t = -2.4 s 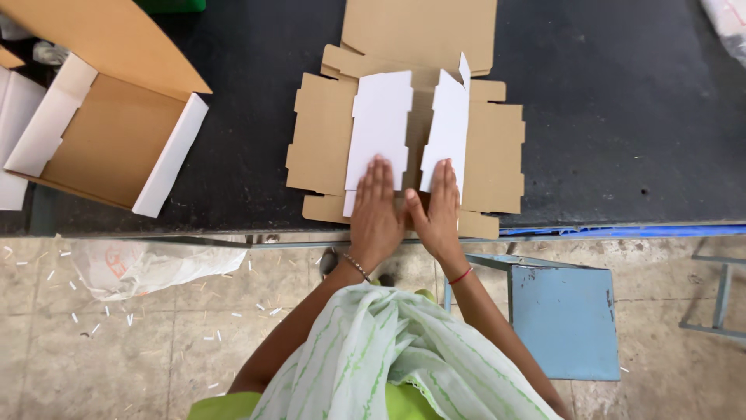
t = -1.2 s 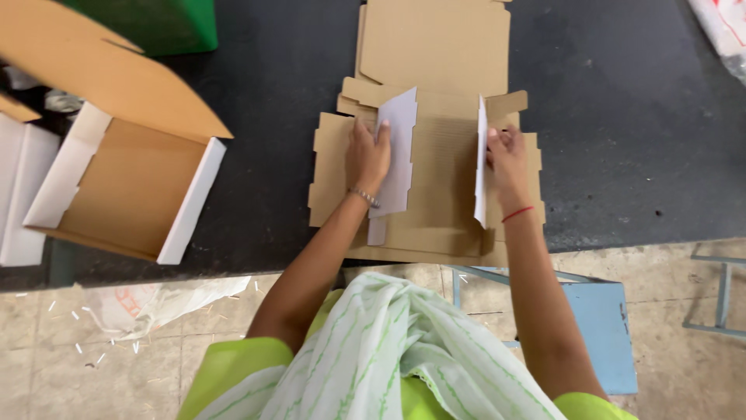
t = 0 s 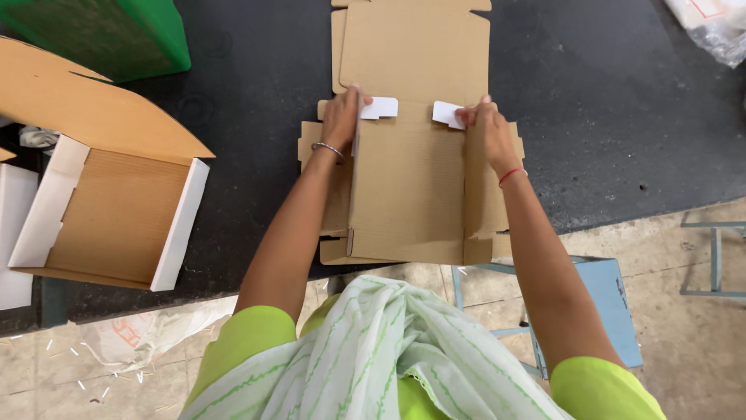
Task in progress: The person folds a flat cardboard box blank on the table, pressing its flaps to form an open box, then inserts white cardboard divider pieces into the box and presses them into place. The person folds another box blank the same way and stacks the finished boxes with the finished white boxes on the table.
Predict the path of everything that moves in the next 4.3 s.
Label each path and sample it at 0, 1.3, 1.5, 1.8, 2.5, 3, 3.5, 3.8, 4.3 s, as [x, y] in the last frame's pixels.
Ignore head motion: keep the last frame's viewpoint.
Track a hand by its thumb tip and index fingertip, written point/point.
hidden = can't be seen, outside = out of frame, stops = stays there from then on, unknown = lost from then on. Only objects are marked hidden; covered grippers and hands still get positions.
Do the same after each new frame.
brown and white cardboard box blank: [411, 146] [418, 149] [420, 136] [425, 128] [407, 170] [407, 170] [413, 169] [417, 151] [429, 128]
left hand: [363, 83]/[367, 93] [380, 215]/[373, 195] [385, 213]/[373, 180] [323, 75]/[346, 73] [331, 137]/[358, 139] [332, 135]/[359, 136] [336, 141]/[361, 145] [347, 113]/[363, 123] [369, 104]/[365, 90]
right hand: [483, 89]/[467, 119] [414, 245]/[406, 227] [426, 228]/[415, 217] [430, 219]/[424, 212] [437, 282]/[420, 266] [506, 156]/[504, 150] [446, 271]/[442, 254] [459, 238]/[441, 230] [438, 217]/[388, 192]

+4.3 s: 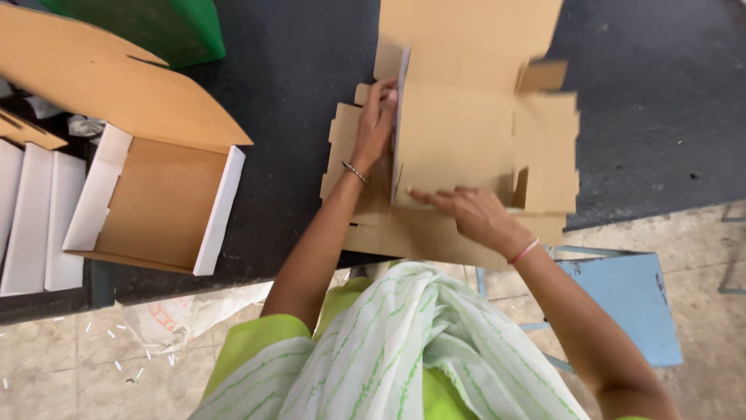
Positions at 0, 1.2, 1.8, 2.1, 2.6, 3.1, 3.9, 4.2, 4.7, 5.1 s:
brown and white cardboard box blank: [457, 117] [449, 126] [454, 134] [454, 135] [460, 133] [454, 137] [447, 135] [446, 132] [434, 135] [432, 131]
left hand: [392, 90]/[387, 76] [380, 56]/[401, 69] [395, 94]/[390, 90] [402, 112]/[390, 97] [425, 121]/[392, 91] [397, 131]/[380, 88] [382, 155]/[374, 126] [387, 106]/[380, 88] [366, 166]/[362, 124] [385, 171]/[368, 121]
right hand: [464, 213]/[411, 186] [455, 221]/[426, 200] [454, 220]/[425, 197] [465, 223]/[412, 192] [441, 220]/[434, 206] [433, 223]/[437, 211] [409, 214]/[411, 205] [407, 212]/[408, 202] [398, 215]/[399, 204] [474, 185]/[476, 171]

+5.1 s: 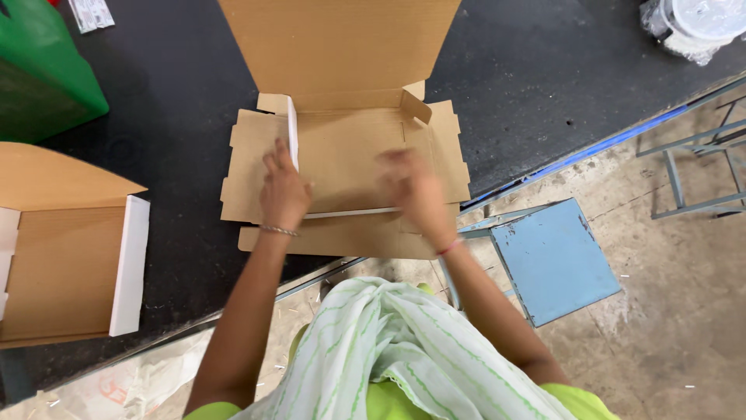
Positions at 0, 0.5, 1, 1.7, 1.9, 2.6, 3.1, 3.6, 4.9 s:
brown and white cardboard box blank: [347, 134] [347, 131] [350, 127] [353, 131] [351, 131] [342, 135] [344, 132] [367, 126] [126, 231]
left hand: [315, 182]/[283, 139] [426, 194]/[440, 107] [425, 181]/[418, 100] [432, 170]/[419, 117] [429, 169]/[419, 135] [387, 125]/[388, 113] [426, 119]/[426, 123] [444, 117]/[442, 124] [175, 345]/[162, 347]
right hand: [395, 174]/[393, 160] [459, 146]/[469, 135] [435, 132]/[434, 132] [433, 124]/[419, 133] [442, 122]/[418, 132] [407, 150]/[427, 135] [424, 176]/[435, 156] [442, 170]/[453, 146] [226, 223]/[214, 183]

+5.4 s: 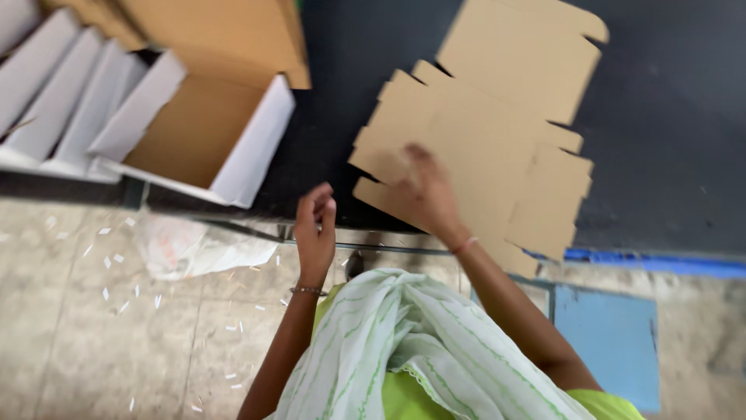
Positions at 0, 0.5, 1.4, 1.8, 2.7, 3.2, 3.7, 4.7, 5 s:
brown and white cardboard box blank: [484, 140] [481, 139] [498, 133] [486, 128] [479, 137] [476, 142] [472, 145] [478, 136] [482, 134]
left hand: [329, 201]/[322, 188] [355, 156]/[337, 137] [448, 203]/[445, 167] [454, 217]/[453, 181] [443, 119]/[446, 89] [456, 84]/[452, 87] [404, 79]/[411, 74] [433, 199]/[434, 171] [395, 75]/[412, 69]
right hand: [406, 182]/[416, 151] [542, 225]/[567, 225] [474, 205]/[510, 182] [448, 205]/[481, 185] [511, 141]/[541, 122] [536, 115]/[530, 120] [594, 155]/[566, 149] [456, 242]/[451, 224] [478, 227]/[469, 217]

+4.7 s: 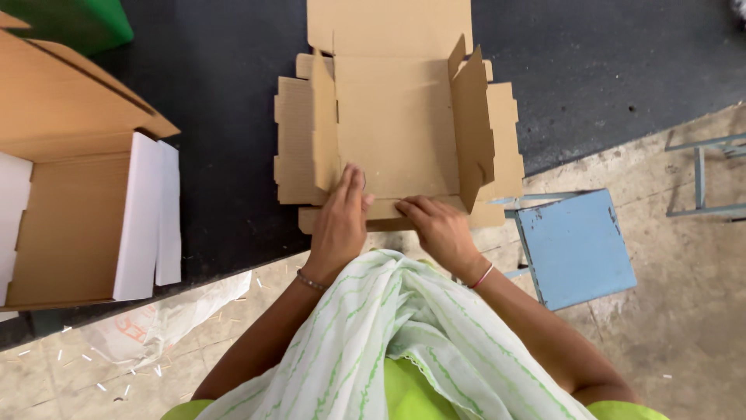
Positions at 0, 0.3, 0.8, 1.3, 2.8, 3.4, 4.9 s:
brown and white cardboard box blank: [394, 105] [399, 98] [398, 105] [403, 114] [410, 114] [410, 106] [438, 136]
left hand: [371, 194]/[361, 164] [276, 79]/[294, 63] [309, 33]/[348, 58] [337, 81]/[330, 60] [368, 103]/[329, 67] [357, 111]/[323, 80] [397, 153]/[392, 130]
right hand: [412, 220]/[401, 204] [429, 194]/[416, 188] [423, 193]/[413, 187] [413, 198]/[367, 175] [393, 206]/[399, 196] [373, 186]/[380, 167] [518, 170]/[495, 143]

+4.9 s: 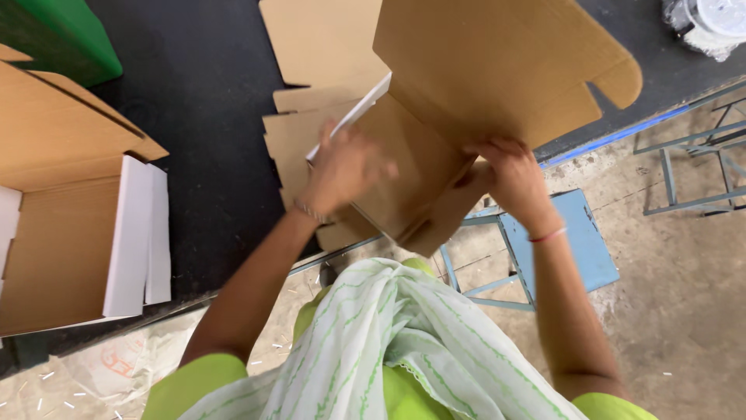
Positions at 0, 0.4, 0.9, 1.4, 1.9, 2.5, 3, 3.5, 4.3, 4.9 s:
brown and white cardboard box blank: [414, 146] [411, 143] [396, 137] [389, 131] [388, 135] [377, 143] [305, 157] [31, 233] [66, 240] [66, 240]
left hand: [377, 164]/[371, 143] [352, 145]/[351, 128] [424, 231]/[398, 207] [399, 200]/[388, 194] [404, 202]/[400, 193] [402, 200]/[393, 201] [353, 233]/[344, 214] [111, 256]/[79, 222] [279, 213]/[256, 202] [280, 216]/[258, 203]
right hand: [489, 171]/[466, 148] [466, 189]/[455, 180] [468, 185]/[455, 173] [453, 171]/[445, 164] [426, 196]/[420, 171] [405, 196]/[413, 180] [381, 231]/[370, 205] [363, 240]/[354, 229] [448, 180]/[470, 156] [416, 229]/[416, 225]

